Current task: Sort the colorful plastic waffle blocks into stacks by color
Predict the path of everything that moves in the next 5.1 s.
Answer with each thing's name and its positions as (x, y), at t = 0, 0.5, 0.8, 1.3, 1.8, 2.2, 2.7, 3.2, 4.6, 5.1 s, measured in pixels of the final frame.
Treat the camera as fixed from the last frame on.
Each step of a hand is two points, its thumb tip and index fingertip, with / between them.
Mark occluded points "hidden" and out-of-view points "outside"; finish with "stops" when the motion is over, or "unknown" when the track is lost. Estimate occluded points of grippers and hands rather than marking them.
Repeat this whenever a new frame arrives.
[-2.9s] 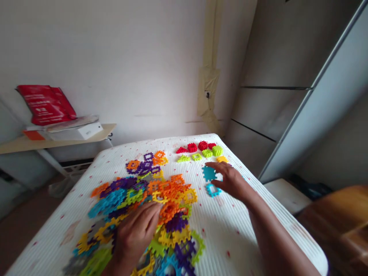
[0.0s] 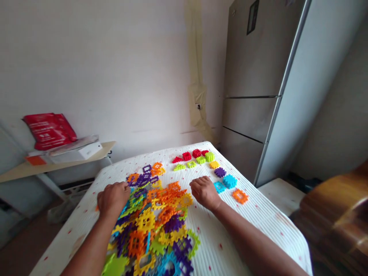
solid purple waffle block: hidden (156, 193) (159, 192) (202, 163) (219, 172) (218, 173) (217, 172) (216, 172) (220, 172) (220, 172)
orange window waffle block: (104, 204) (104, 204) (104, 204) (104, 204) (104, 204) (104, 204) (104, 204) (104, 204) (100, 205) (114, 203)
left hand: (132, 189)/(130, 192) (155, 203)/(154, 201) (158, 207)/(159, 204) (147, 212)/(150, 206) (149, 212)/(152, 207) (148, 211)/(152, 207) (147, 211)/(153, 208) (147, 211)/(153, 208) (99, 199)/(96, 196) unknown
right hand: (189, 190)/(188, 181) (167, 195)/(166, 188) (158, 200)/(162, 186) (199, 167)/(204, 161) (216, 172)/(221, 167) (217, 173)/(221, 169) (217, 174)/(220, 169) (216, 172)/(221, 169) (188, 198)/(190, 201) (187, 196)/(189, 200)

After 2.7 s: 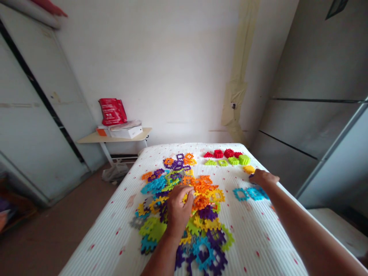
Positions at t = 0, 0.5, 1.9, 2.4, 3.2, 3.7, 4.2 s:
orange window waffle block: (147, 176) (147, 176) (145, 176) (156, 177) (181, 181) (187, 186) (191, 186)
left hand: (190, 192)/(194, 191) (190, 192)/(194, 191) (146, 170)/(144, 168) unknown
right hand: (252, 179)/(256, 175) (251, 177)/(257, 175) (220, 193)/(221, 197) (219, 192)/(220, 196) (219, 193)/(220, 197) (217, 192)/(215, 185) (197, 207)/(200, 185)

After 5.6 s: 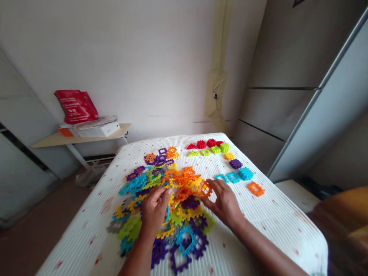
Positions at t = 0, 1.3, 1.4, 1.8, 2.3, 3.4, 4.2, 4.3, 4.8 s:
orange window waffle block: (205, 189) (255, 188) stops
orange window waffle block: (150, 158) (150, 158) (150, 158) (150, 158) (151, 156) (154, 158) (173, 180) (172, 182) (177, 192)
left hand: (171, 192)/(169, 199) (169, 190)/(167, 197) (169, 190)/(168, 197) (147, 171)/(148, 172) (154, 156)/(152, 153) (154, 159)/(153, 152) (170, 186)/(165, 177) (169, 185)/(165, 179) (172, 187)/(168, 189)
right hand: (204, 196)/(206, 182) (254, 191)/(258, 187) (254, 192)/(258, 188) (250, 184)/(254, 176) (213, 197)/(209, 195) (212, 195)/(213, 200) (198, 191)/(196, 181) (191, 193)/(188, 181) (175, 202)/(178, 183)

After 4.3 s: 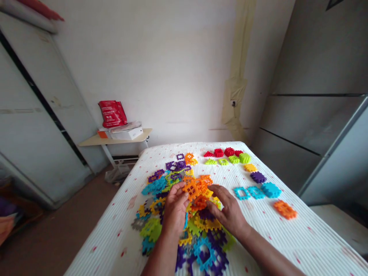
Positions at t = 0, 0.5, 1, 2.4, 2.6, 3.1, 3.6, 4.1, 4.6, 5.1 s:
orange window waffle block: (192, 189) (196, 200) (210, 201) (283, 206) (281, 206) (286, 209) stops
orange cutout waffle block: (189, 157) (189, 157) (189, 157) (189, 157) (189, 157) (189, 157) (189, 157) (192, 156) (189, 157) (182, 166)
left hand: (189, 192)/(185, 185) (192, 194)/(188, 195) (198, 197)/(192, 192) (194, 195)/(191, 193) (194, 195)/(191, 193) (191, 192)/(192, 191) (189, 153)/(187, 152) (194, 157)/(191, 154) (192, 157)/(190, 155) (181, 167)/(180, 162)
right hand: (210, 202)/(208, 190) (194, 210)/(197, 191) (209, 209)/(210, 188) (281, 211)/(285, 198) (282, 211)/(285, 202) (280, 207)/(290, 199) (238, 210)/(237, 214) (238, 210)/(237, 213) (237, 209)/(238, 214) (235, 207)/(238, 214)

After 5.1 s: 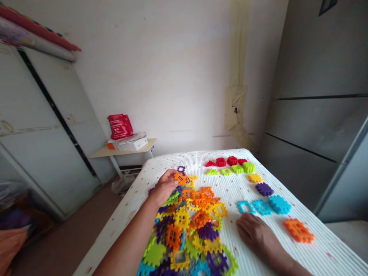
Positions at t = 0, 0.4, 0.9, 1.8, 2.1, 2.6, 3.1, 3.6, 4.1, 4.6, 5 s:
orange cutout waffle block: (180, 179) (185, 201) (197, 213) (199, 223) (203, 218) (209, 219) (302, 228) (297, 226) (299, 229) stops
purple waffle block: (157, 188) (157, 188) (157, 188) (157, 188) (157, 188) (157, 188) (157, 188) (157, 188) (157, 188) (157, 188) (163, 183)
left hand: (179, 181)/(178, 175) (180, 210)/(178, 196) (191, 224)/(189, 207) (195, 219)/(194, 217) (196, 217)/(196, 219) (200, 221)/(197, 215) (195, 218)/(194, 213) (195, 217)/(193, 212) (193, 217)/(193, 217) (151, 189)/(150, 184) (163, 182)/(162, 180)
right hand: (238, 226)/(243, 234) (239, 226)/(242, 233) (204, 230)/(206, 206) (211, 234)/(204, 211) (203, 231)/(206, 208) (205, 232)/(209, 209) (302, 231)/(302, 220) (299, 233)/(299, 222) (295, 226)/(304, 214) (231, 225)/(225, 220) (221, 226)/(218, 228)

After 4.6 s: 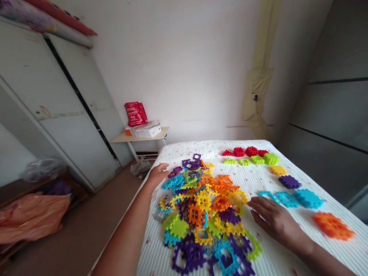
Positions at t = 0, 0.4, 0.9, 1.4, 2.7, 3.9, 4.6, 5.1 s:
purple waffle block: (175, 171) (179, 167) (177, 165) (183, 159) (192, 163) (190, 167) (191, 171) hidden
small orange waffle piece: hidden hidden (180, 161) (191, 153) (202, 164) stops
left hand: (171, 172)/(169, 167) (180, 167)/(178, 165) (179, 160)/(179, 160) (185, 152)/(186, 152) (191, 168)/(190, 166) (191, 173)/(190, 172) (195, 174)/(194, 170) (195, 175)/(197, 175)
right hand: (254, 211)/(246, 206) (244, 211)/(238, 212) (243, 210)/(240, 213) (242, 209)/(239, 212) (242, 209)/(243, 214) (242, 209)/(242, 215) (242, 209)/(243, 215) (242, 209)/(241, 212)

